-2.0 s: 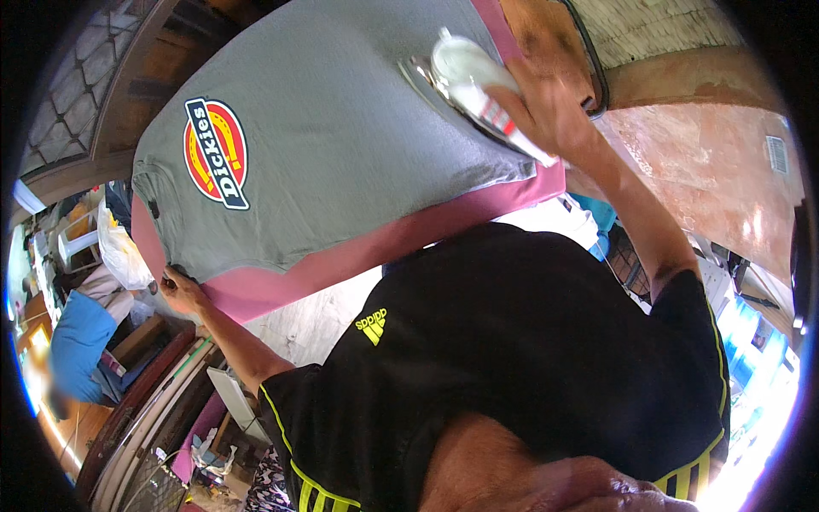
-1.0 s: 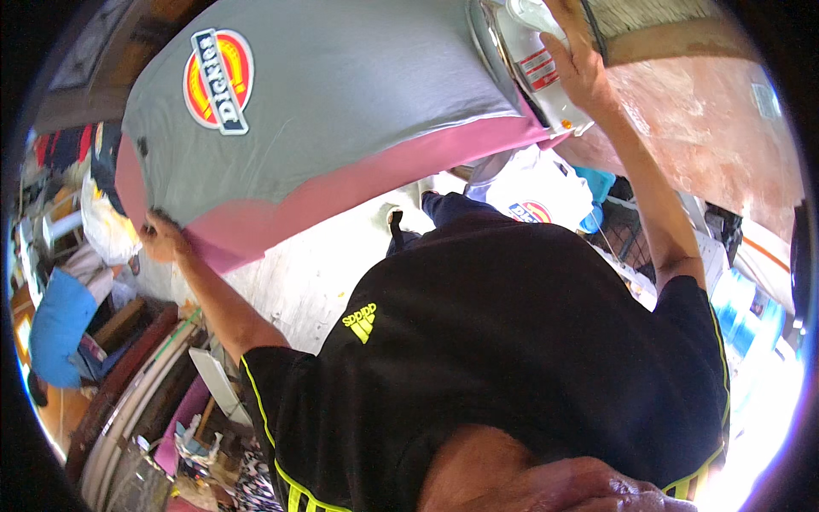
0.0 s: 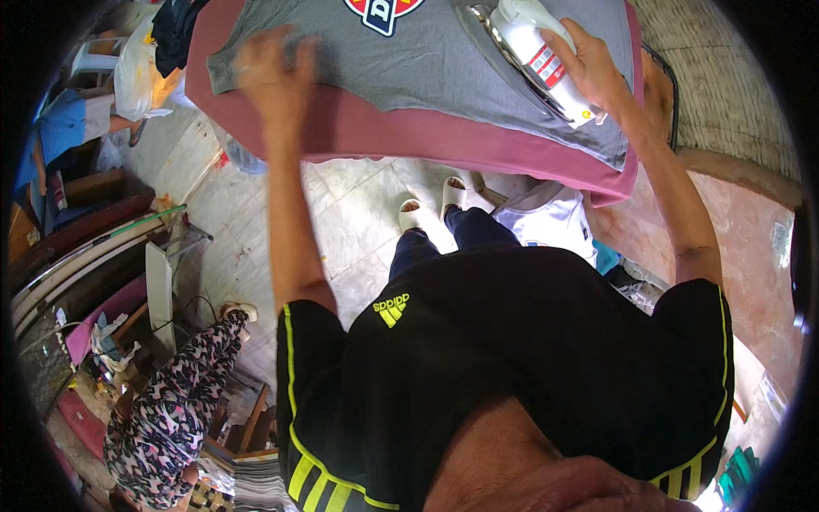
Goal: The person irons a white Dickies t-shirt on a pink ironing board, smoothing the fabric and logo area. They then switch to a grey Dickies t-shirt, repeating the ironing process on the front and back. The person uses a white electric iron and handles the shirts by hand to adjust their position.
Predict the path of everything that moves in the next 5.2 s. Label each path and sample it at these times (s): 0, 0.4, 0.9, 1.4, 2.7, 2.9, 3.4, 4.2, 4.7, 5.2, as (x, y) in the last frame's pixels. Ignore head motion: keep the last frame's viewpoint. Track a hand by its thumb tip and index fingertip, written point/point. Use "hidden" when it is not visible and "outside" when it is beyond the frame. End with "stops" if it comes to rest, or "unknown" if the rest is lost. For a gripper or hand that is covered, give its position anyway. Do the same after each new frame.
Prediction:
white electric iron: (537, 61) (527, 55) (497, 75) (474, 113) (253, 76) (229, 82) (345, 64) (471, 109) (448, 115) (494, 48)
grey Dickies sleeveless shirt: (448, 51) (448, 51) (448, 51) (448, 51) (481, 13) (435, 41) stops
left hand: (313, 42)/(292, 35) (415, 56)/(411, 48) (371, 116)/(364, 102) (378, 123)/(375, 113) (222, 73)/(221, 82) (183, 102)/(193, 103) (254, 51)/(234, 50) (398, 124)/(394, 111) (392, 130)/(387, 122) (340, 53)/(304, 29)
right hand: (542, 38)/(549, 43) (532, 32)/(540, 33) (496, 58)/(503, 55) (478, 99)/(488, 94) (253, 69)/(277, 55) (224, 76)/(245, 60) (333, 51)/(354, 39) (479, 100)/(492, 92) (463, 117)/(475, 104) (511, 30)/(519, 45)

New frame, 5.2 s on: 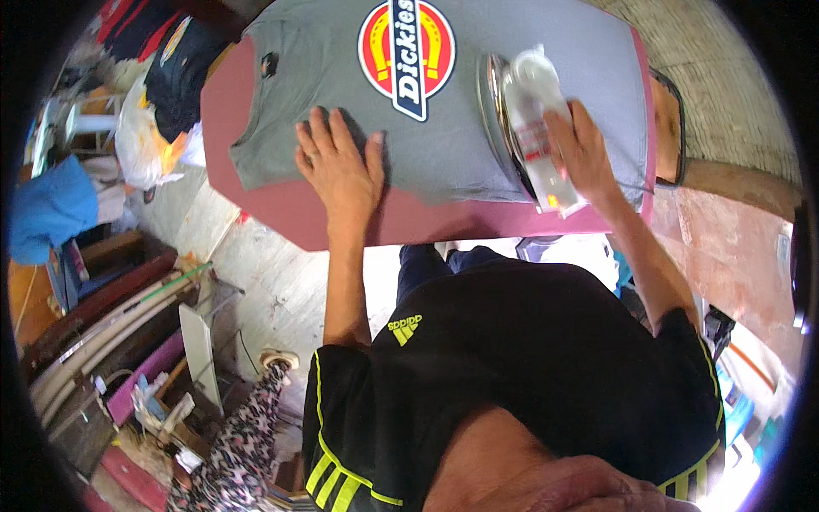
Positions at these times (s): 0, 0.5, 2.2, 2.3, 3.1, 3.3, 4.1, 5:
white electric iron: (531, 128) (545, 88) (625, 179) (622, 178) (547, 158) (546, 107) (603, 103) (635, 82)
left hand: (380, 136)/(337, 110) (463, 174)/(433, 122) (478, 183)/(465, 142) (477, 183)/(464, 142) (412, 166)/(395, 146) (426, 134)/(409, 110) (467, 61)/(439, 22) (564, 155)/(560, 104)
right hand: (548, 112)/(552, 120) (553, 58)/(556, 55) (642, 187)/(643, 158) (638, 189)/(637, 159) (554, 161)/(555, 143) (559, 97)/(564, 85) (621, 97)/(625, 90) (645, 64)/(648, 51)

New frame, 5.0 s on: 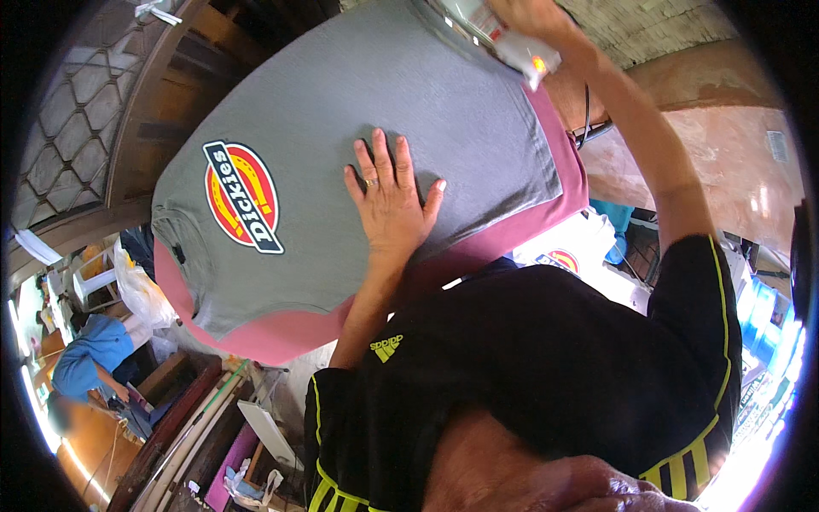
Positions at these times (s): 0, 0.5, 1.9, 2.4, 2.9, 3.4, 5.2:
white electric iron: (493, 32) (510, 80) (356, 255) (291, 291) (245, 312) (252, 297) (566, 72)
grey Dickies sleeveless shirt: (348, 154) (348, 154) (348, 154) (342, 126) (331, 136) (344, 129) (375, 155)
left hand: (439, 182)/(399, 137) (438, 174)/(401, 131) (351, 318)/(318, 309) (211, 293)/(203, 299) (201, 314)/(204, 309) (205, 295)/(208, 299) (506, 118)/(524, 108)
right hand: (490, 3)/outside (497, 19)/(496, 1) (334, 276)/(340, 244) (268, 310)/(276, 287) (220, 334)/(229, 304) (224, 320)/(232, 285) (583, 44)/(597, 23)

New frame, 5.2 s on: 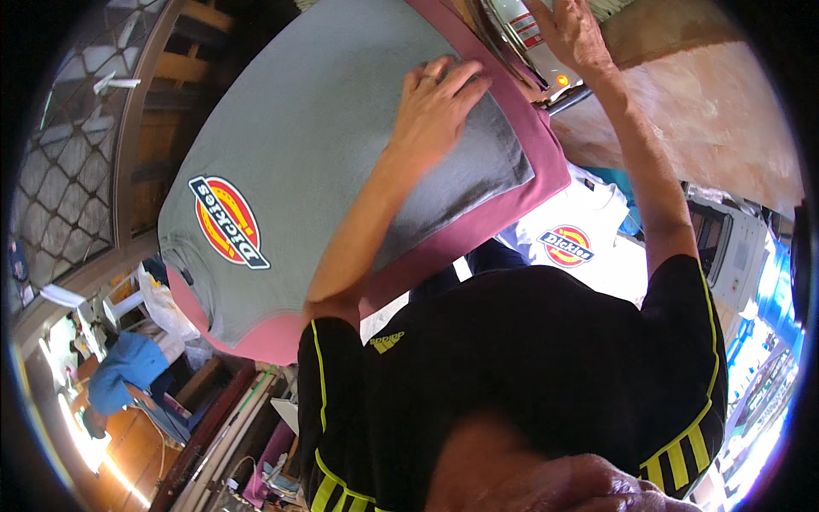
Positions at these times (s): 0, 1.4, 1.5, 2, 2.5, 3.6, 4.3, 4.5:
grey Dickies sleeveless shirt: (333, 166) (318, 174) (312, 172) (315, 169) (310, 180) (349, 240) (367, 204) (363, 205)
left hand: (462, 102)/(479, 88) (359, 224)/(324, 210) (357, 222)/(322, 210) (305, 270)/(277, 263) (248, 333)/(236, 316) (295, 370)/(288, 361) (192, 278)/(193, 285) (186, 282)/(187, 287)
right hand: (533, 3)/outside (509, 114)/(500, 86) (508, 106)/(497, 78) (533, 113)/(518, 88) (545, 170)/(536, 129) (583, 228)/(576, 219) (229, 169)/(224, 157) (223, 169)/(223, 159)

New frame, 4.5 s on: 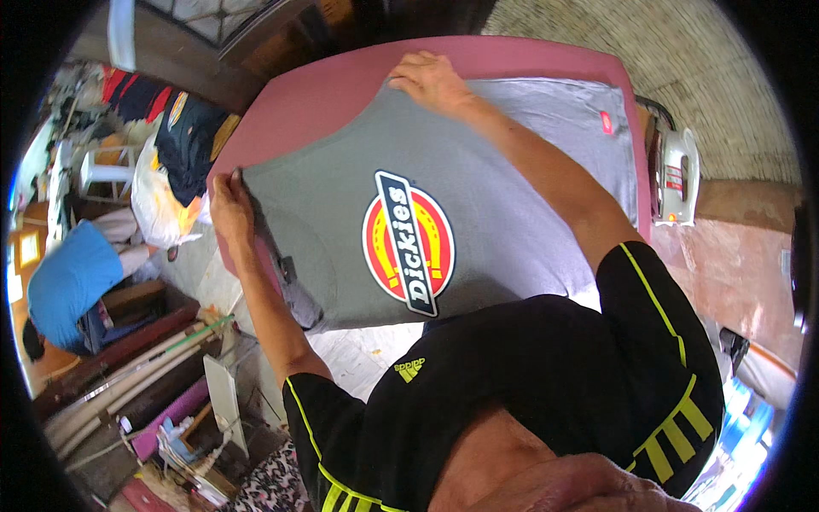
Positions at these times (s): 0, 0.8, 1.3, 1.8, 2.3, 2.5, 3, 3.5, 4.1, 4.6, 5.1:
white electric iron: (674, 177) (674, 177) (674, 177) (674, 177) (674, 177) (674, 177) (679, 197) (629, 200) (620, 149) (615, 142) (605, 107)
grey Dickies sleeveless shirt: (467, 211) (478, 212) (478, 208) (470, 209) (511, 211) (527, 198) (527, 198) (527, 198) (506, 196) (502, 203) (481, 203)
left hand: (238, 168)/(232, 176) (393, 100)/(375, 94) (379, 88)/(365, 89) (368, 86)/(350, 83) (612, 128)/(612, 92) (604, 127)/(603, 91) (606, 122)/(609, 90) (583, 92)/(593, 78) (564, 66)/(563, 62) (557, 65)/(555, 61) (408, 88)/(392, 81)
right hand: (392, 87)/(393, 78) (607, 95)/(619, 99) (612, 77)/(617, 76) (599, 72)/(613, 68) (617, 81)/(623, 77) (676, 143)/(687, 137) (690, 172)/(693, 173) (641, 192)/(654, 183) (631, 92)/(642, 94) (623, 112)/(637, 101) (613, 97)/(613, 81)

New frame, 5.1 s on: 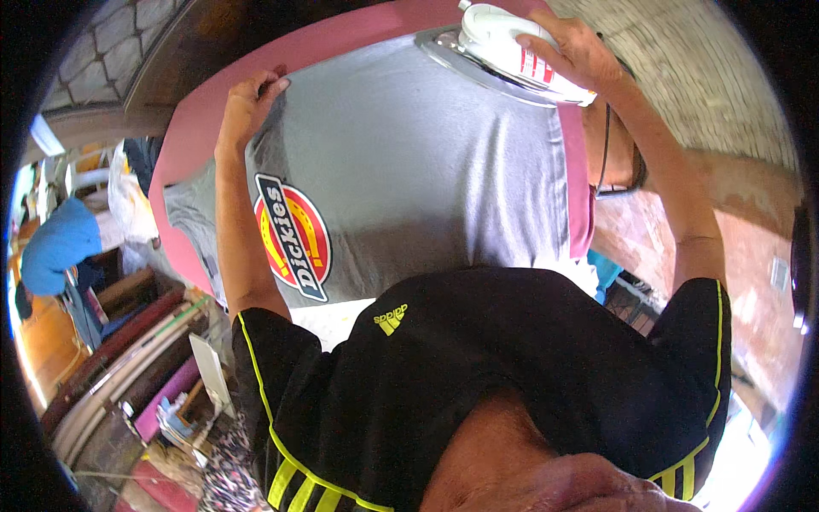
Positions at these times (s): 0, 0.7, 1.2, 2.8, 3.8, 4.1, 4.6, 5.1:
white electric iron: (514, 58) (341, 68) (339, 92) (516, 148) (298, 90) (251, 113) (192, 175) (183, 199)
grey Dickies sleeveless shirt: (390, 179) (380, 183) (379, 192) (380, 206) (390, 174) (386, 173) (344, 191) (338, 199)
left hand: (290, 82)/(278, 77) (257, 93)/(257, 87) (240, 99)/(240, 95) (559, 279)/(569, 270) (184, 177)/(169, 183) (180, 173)/(175, 178) (171, 196)/(166, 191) (176, 217)/(170, 223)
right hand: (522, 45)/(525, 25) (310, 49)/(334, 25) (308, 75)/(325, 50) (538, 151)/(544, 124) (294, 67)/(309, 38) (247, 99)/(250, 73) (170, 168)/(177, 140) (155, 199)/(158, 172)

